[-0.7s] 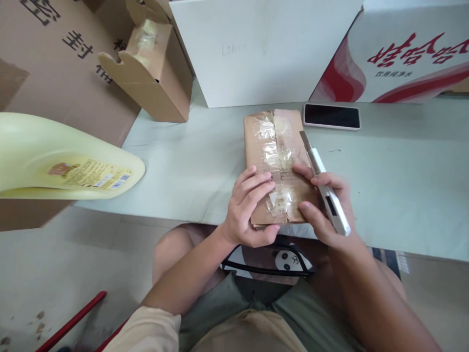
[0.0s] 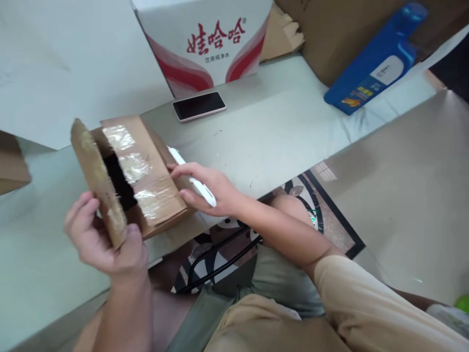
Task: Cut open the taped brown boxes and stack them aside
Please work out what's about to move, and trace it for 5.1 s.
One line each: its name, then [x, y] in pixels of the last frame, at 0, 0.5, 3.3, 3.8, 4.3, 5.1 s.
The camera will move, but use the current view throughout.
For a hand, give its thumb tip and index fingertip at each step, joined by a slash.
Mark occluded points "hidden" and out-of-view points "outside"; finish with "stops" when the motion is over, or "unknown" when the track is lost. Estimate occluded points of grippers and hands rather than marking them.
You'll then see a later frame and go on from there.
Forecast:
small taped brown cardboard box: [132, 181] [154, 168] [179, 205] [188, 186] [141, 156] hidden
white utility knife: [193, 178] [214, 167] [211, 164] stops
left hand: [139, 226]/[93, 201] [68, 218]/[85, 222] unknown
right hand: [178, 193]/[168, 180] [221, 175]/[209, 168] [199, 176]/[196, 146] [203, 154]/[207, 153] [167, 187]/[184, 192] [343, 50]/[343, 40]

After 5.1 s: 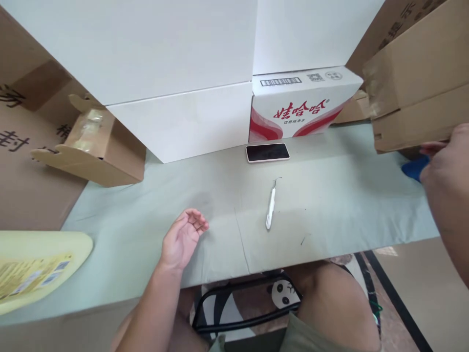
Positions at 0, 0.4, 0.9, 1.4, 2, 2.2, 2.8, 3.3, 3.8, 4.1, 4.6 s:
small taped brown cardboard box: [421, 83] [326, 135] stops
taped brown cardboard box with tabbed flaps: [99, 147] [99, 147] [99, 147] [103, 154] [187, 223] [193, 231] [207, 247] [209, 246] [212, 226] [211, 232] [194, 208]
left hand: [188, 216]/[194, 217] [197, 220]/[198, 225] [156, 233]/[166, 231] [141, 238]/[150, 242] [91, 261]/[104, 239] [110, 251]/[130, 222] [142, 232]/[156, 203] [103, 239]/[136, 217] [121, 236]/[134, 227] [156, 224]/[164, 208] [120, 222]/[128, 209]

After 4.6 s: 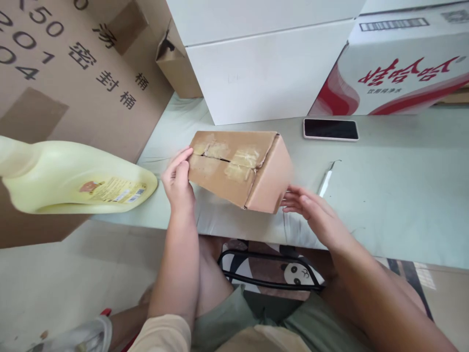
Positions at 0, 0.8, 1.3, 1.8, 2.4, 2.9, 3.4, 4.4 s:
white utility knife: [325, 184] [325, 184] [325, 184] [325, 184] [325, 175] [358, 162] [350, 180] [328, 228]
taped brown cardboard box with tabbed flaps: [240, 168] [291, 188] [290, 187] [291, 190] [287, 193] [286, 193] [286, 192] [281, 192]
left hand: [186, 161]/[191, 152] [256, 193]/[250, 203] [268, 205]/[268, 177] [264, 204]/[264, 180] [264, 205]/[264, 181] [267, 205]/[266, 181] stops
right hand: [298, 193]/[281, 187] [311, 207]/[297, 196] [305, 209]/[291, 198] [329, 192]/[305, 184] [318, 183]/[328, 162] [360, 179]/[372, 151] unknown

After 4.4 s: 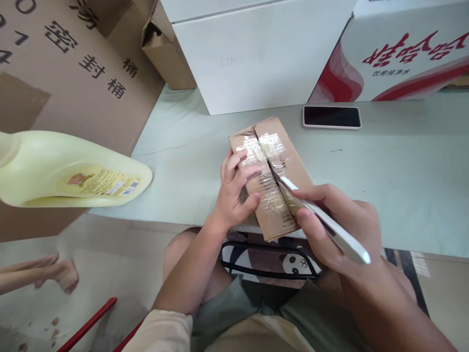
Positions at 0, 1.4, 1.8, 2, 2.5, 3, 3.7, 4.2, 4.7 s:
white utility knife: [321, 217] [375, 179] [311, 174] [312, 173] [307, 181] stops
taped brown cardboard box with tabbed flaps: [271, 178] [277, 180] [269, 177] [270, 177] [271, 177] [275, 169] [268, 153] [257, 138] [250, 146]
left hand: [260, 198]/[262, 170] [257, 194]/[261, 171] [243, 184]/[250, 168] [245, 184]/[251, 169] [246, 184]/[252, 168] [266, 214]/[259, 156] [260, 192]/[242, 154] [226, 167]/[212, 158] [217, 161]/[222, 158]
right hand: [296, 208]/[293, 204] [342, 173]/[343, 162] [302, 181]/[297, 172] [305, 177]/[301, 169] [308, 198]/[301, 166] [309, 206]/[307, 171] [293, 196]/[295, 170] [297, 181]/[292, 180] [290, 188]/[287, 174]

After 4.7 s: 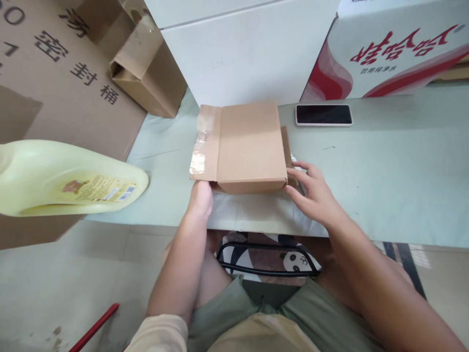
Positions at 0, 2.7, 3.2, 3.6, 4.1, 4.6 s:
taped brown cardboard box with tabbed flaps: [243, 147] [257, 173] [266, 204] [276, 204] [248, 160] [247, 142]
left hand: [211, 163]/[217, 160] [201, 161]/[202, 164] unknown
right hand: [285, 186]/[281, 173] [323, 160]/[320, 173] [322, 184]/[303, 189] [312, 170]/[329, 145] [338, 151]/[335, 155] [303, 174]/[299, 178]

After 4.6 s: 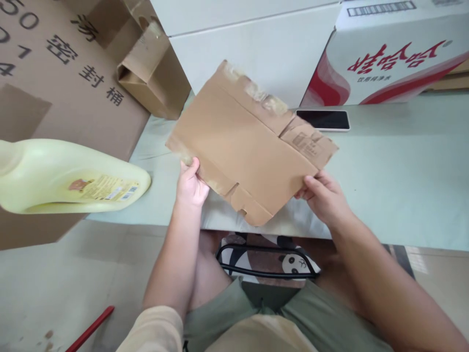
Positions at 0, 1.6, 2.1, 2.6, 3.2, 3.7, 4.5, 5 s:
taped brown cardboard box with tabbed flaps: [249, 145] hidden hidden outside stops
brown cardboard box with loose top flaps: [155, 71] [155, 71] [155, 71] [155, 71] [136, 80] [164, 94] [282, 206] [283, 204]
left hand: [196, 156]/[191, 149] [207, 147]/[219, 154] [210, 148]/[219, 156] [184, 150]/[202, 154] [136, 157]/[158, 158] [134, 157]/[150, 158] [239, 181]/[230, 161] [242, 182]/[238, 159]

